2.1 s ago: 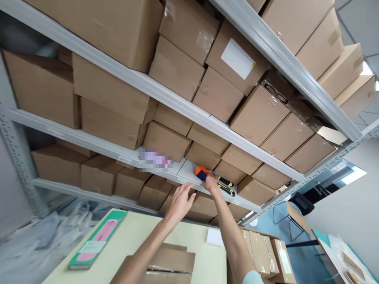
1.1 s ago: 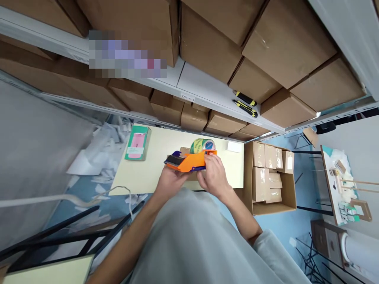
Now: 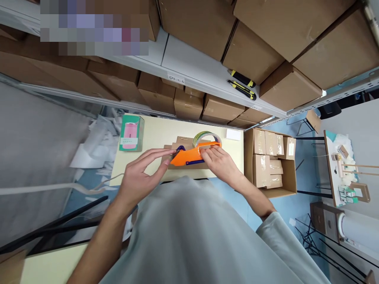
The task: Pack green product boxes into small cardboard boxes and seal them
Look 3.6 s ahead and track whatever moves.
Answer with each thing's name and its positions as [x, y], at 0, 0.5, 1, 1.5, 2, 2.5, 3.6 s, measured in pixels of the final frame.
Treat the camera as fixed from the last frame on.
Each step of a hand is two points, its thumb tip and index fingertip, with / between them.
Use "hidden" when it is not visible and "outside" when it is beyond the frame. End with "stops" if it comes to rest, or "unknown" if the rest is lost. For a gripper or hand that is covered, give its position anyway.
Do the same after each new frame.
orange and blue tape dispenser: [194, 153] [193, 161] [188, 171] [191, 169] [194, 158] [192, 157] [195, 157]
small cardboard box: [184, 143] [184, 143] [184, 143] [184, 143] [184, 143] [184, 143] [188, 153]
left hand: [169, 159]/[174, 154] [172, 160]/[173, 161] [169, 166]/[169, 167] [159, 160]/[161, 162] [164, 151]/[163, 155] [166, 153]/[164, 155] [190, 167]/[183, 143]
right hand: [208, 155]/[197, 155] [201, 169]/[200, 166] [189, 179]/[196, 172] [190, 176]/[201, 175] [191, 162]/[205, 162] [189, 160]/[202, 159] [189, 163]/[203, 160]

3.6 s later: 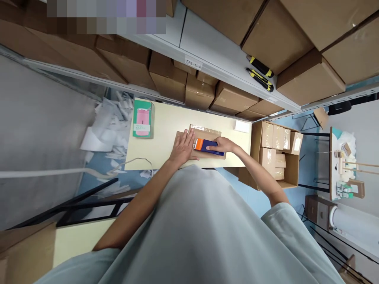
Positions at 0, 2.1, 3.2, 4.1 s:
orange and blue tape dispenser: [208, 147] hidden [220, 42] [217, 39]
left hand: [201, 156]/[195, 132] [202, 152]/[193, 133] [232, 85]/[226, 55] [140, 124]/[109, 122]

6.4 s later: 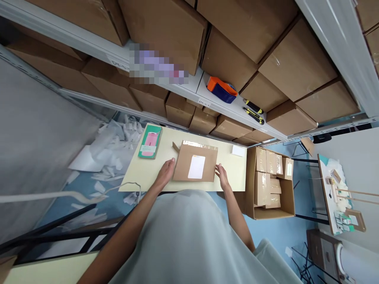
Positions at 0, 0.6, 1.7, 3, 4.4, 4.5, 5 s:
small cardboard box: [196, 163] [194, 166] [184, 178] outside outside outside outside
left hand: [174, 158]/[176, 162] [168, 165]/[169, 166] [139, 199]/[133, 191] outside unknown
right hand: [220, 163]/[214, 165] [225, 169]/[217, 168] [215, 172]/[216, 172] outside unknown

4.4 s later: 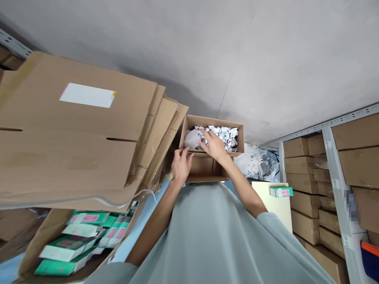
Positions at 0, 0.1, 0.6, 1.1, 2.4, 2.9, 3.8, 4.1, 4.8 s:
white paper sheet: [192, 139] [192, 139] [202, 140] [214, 158] [212, 168] [212, 168] [212, 168] [212, 168] hidden
white paper sheet: hidden hidden hidden hidden hidden [194, 136] [200, 137] [213, 157] [203, 166]
right hand: [200, 141]/[199, 130] [195, 139]/[193, 128] [210, 138]/[210, 138] [221, 165]/[221, 166] [191, 131]/[189, 130] [191, 131]/[190, 131] [214, 138]/[211, 138] [225, 159]/[225, 155] [212, 167]/[214, 167]

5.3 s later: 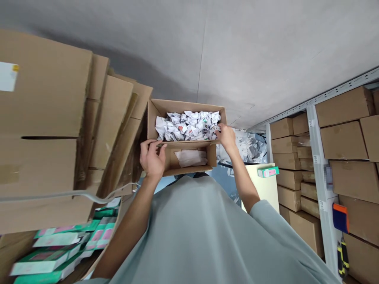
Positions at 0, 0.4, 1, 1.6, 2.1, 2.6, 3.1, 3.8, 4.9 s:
small cardboard box: [188, 157] [188, 157] [186, 158] [184, 159] [188, 164] [234, 191] [271, 219] [274, 216] [270, 207]
white paper sheet: [191, 158] [191, 158] [191, 158] [191, 160] [195, 164] [231, 191] [263, 215] [266, 215] [261, 206]
crumpled paper ball: [216, 130] [211, 130] [208, 137] [173, 161] [178, 163] [230, 184] [275, 214] [279, 211] hidden
right hand: [216, 131]/[216, 127] [210, 131]/[211, 128] [211, 141]/[210, 142] [208, 160]/[209, 157] [219, 171]/[218, 174] [256, 215]/[252, 219] [285, 246]/[277, 247] [290, 243]/[282, 245] [273, 175]/[273, 175]

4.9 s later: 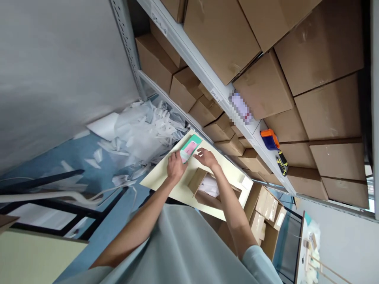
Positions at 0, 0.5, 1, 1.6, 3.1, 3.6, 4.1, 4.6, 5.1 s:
small cardboard box: [213, 189] [213, 189] [213, 189] [213, 189] [192, 213] outside outside outside outside
green and pink product box: [189, 148] [199, 157] [225, 200] [222, 193] [193, 221] outside outside outside outside
left hand: [186, 162]/[180, 152] [192, 172]/[188, 157] [211, 206]/[223, 192] [210, 195]/[220, 184] [163, 234]/[157, 213] unknown
right hand: [193, 156]/[196, 152] [219, 161]/[221, 150] [237, 209]/[240, 194] [230, 203]/[233, 191] [221, 216]/[219, 219] outside outside outside unknown

